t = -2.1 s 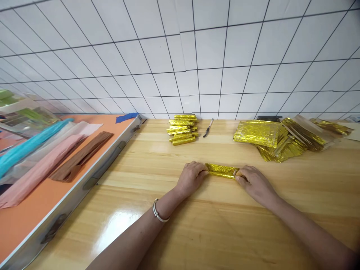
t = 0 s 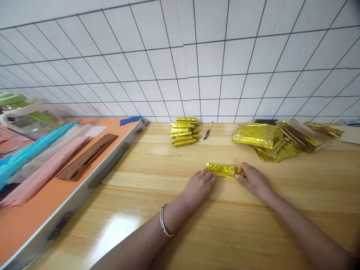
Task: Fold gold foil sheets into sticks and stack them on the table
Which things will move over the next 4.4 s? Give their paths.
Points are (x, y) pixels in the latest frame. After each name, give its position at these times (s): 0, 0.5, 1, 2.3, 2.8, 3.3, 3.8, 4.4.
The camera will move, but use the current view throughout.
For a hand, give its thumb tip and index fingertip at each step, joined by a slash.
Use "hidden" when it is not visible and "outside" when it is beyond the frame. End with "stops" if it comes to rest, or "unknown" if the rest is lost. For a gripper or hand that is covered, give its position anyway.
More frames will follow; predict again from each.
left hand: (213, 183)/(217, 181) (219, 188)/(222, 183) (215, 195)/(220, 180) (222, 182)/(221, 174) (224, 166)/(232, 167) (212, 180)/(218, 175) (211, 180)/(215, 177) (212, 183)/(216, 178)
right hand: (238, 175)/(241, 175) (224, 187)/(219, 176) (231, 193)/(226, 179) (230, 197)/(222, 193) (238, 163)/(232, 160) (241, 174)/(234, 170) (244, 178)/(238, 168) (246, 178)/(240, 177)

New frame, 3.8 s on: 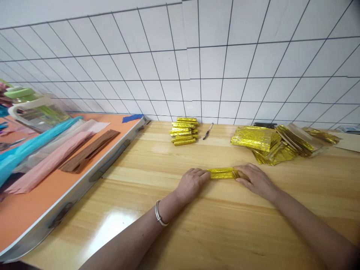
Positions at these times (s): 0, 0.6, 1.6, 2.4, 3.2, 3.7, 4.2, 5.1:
left hand: (207, 180)/(211, 177) (208, 182)/(212, 177) (208, 174)/(209, 175) (207, 174)/(207, 177) (208, 174)/(204, 175) (207, 174)/(207, 168) (208, 174)/(210, 166) (214, 169)/(215, 169)
right hand: (239, 179)/(234, 169) (241, 179)/(236, 178) (238, 174)/(240, 179) (238, 174)/(238, 179) (238, 175)/(241, 175) (240, 175)/(237, 166) (232, 174)/(230, 164) (232, 168)/(229, 167)

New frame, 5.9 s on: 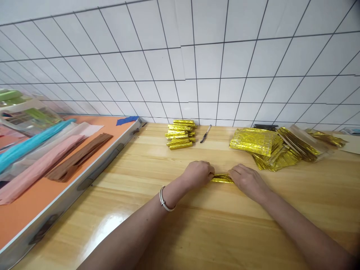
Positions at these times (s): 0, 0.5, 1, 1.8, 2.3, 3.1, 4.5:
left hand: (211, 174)/(212, 177) (210, 171)/(210, 172) (208, 172)/(207, 173) (209, 177)/(208, 179) (206, 179)/(211, 183) (206, 186)/(208, 186) (210, 182)/(212, 183)
right hand: (234, 175)/(231, 177) (235, 173)/(231, 174) (235, 172)/(232, 173) (238, 176)/(234, 180) (241, 179)/(232, 181) (243, 190)/(238, 186) (240, 182)/(236, 181)

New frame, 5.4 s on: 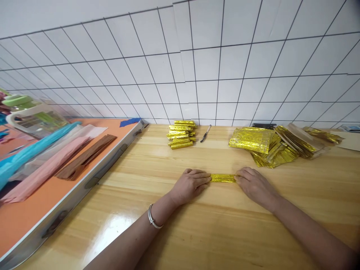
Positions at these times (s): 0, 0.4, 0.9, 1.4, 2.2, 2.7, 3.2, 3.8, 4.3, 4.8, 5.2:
left hand: (208, 185)/(214, 180) (211, 182)/(214, 181) (212, 178)/(211, 178) (210, 173)/(209, 174) (208, 181)/(208, 179) (206, 182)/(208, 183) (208, 178)/(201, 176) (207, 177)/(209, 175) (208, 181)/(209, 183) (211, 179)/(207, 179) (212, 179)/(214, 180)
right hand: (240, 183)/(234, 181) (240, 184)/(233, 179) (237, 178)/(235, 179) (235, 174)/(237, 175) (238, 181)/(233, 183) (240, 181)/(235, 179) (241, 181)/(234, 179) (242, 181)/(237, 178) (240, 181)/(235, 175) (237, 183)/(232, 181) (229, 185)/(226, 180)

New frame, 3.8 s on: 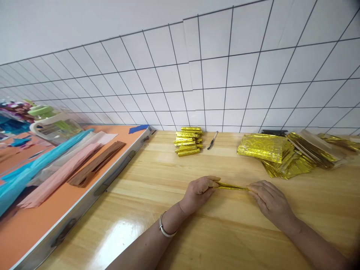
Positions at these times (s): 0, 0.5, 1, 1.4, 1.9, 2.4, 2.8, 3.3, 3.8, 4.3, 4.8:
folded gold foil sheet: (232, 187) (232, 189) (228, 191) (229, 191) (233, 195) (233, 196) (232, 194) (230, 192) (228, 191) (228, 177) (224, 172)
left hand: (216, 189)/(218, 187) (217, 193)/(218, 196) (221, 192)/(216, 191) (221, 191)/(224, 191) (229, 198)/(230, 197) (225, 193)/(222, 199) (223, 193)/(225, 198) (218, 190)/(219, 195) (215, 187)/(209, 189) (222, 174)/(223, 172) (221, 162)/(226, 162)
right hand: (255, 194)/(248, 190) (252, 193)/(246, 187) (249, 196)/(243, 194) (240, 198)/(236, 192) (238, 199)/(239, 204) (243, 199)/(242, 202) (245, 198)/(238, 197) (246, 197)/(245, 202) (244, 199)/(246, 206) (241, 191)/(243, 203) (231, 181)/(230, 191)

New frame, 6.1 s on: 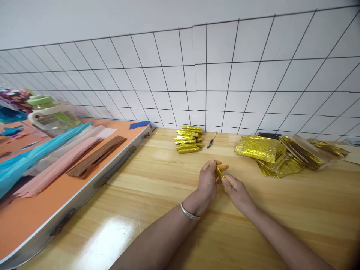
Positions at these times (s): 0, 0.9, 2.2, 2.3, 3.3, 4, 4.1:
folded gold foil sheet: (220, 173) (214, 177) (238, 170) (239, 171) (237, 173) (230, 179) (229, 178)
left hand: (215, 159)/(219, 163) (206, 159)/(209, 161) (231, 175)/(228, 182) (232, 175)/(230, 183) (231, 177)/(228, 184) (226, 179)/(228, 182) (226, 179)/(229, 182)
right hand: (222, 179)/(220, 185) (219, 188)/(218, 192) (238, 172)/(237, 174) (237, 172)/(236, 175) (240, 172)/(236, 174) (232, 180)/(231, 183) (232, 181)/(230, 184)

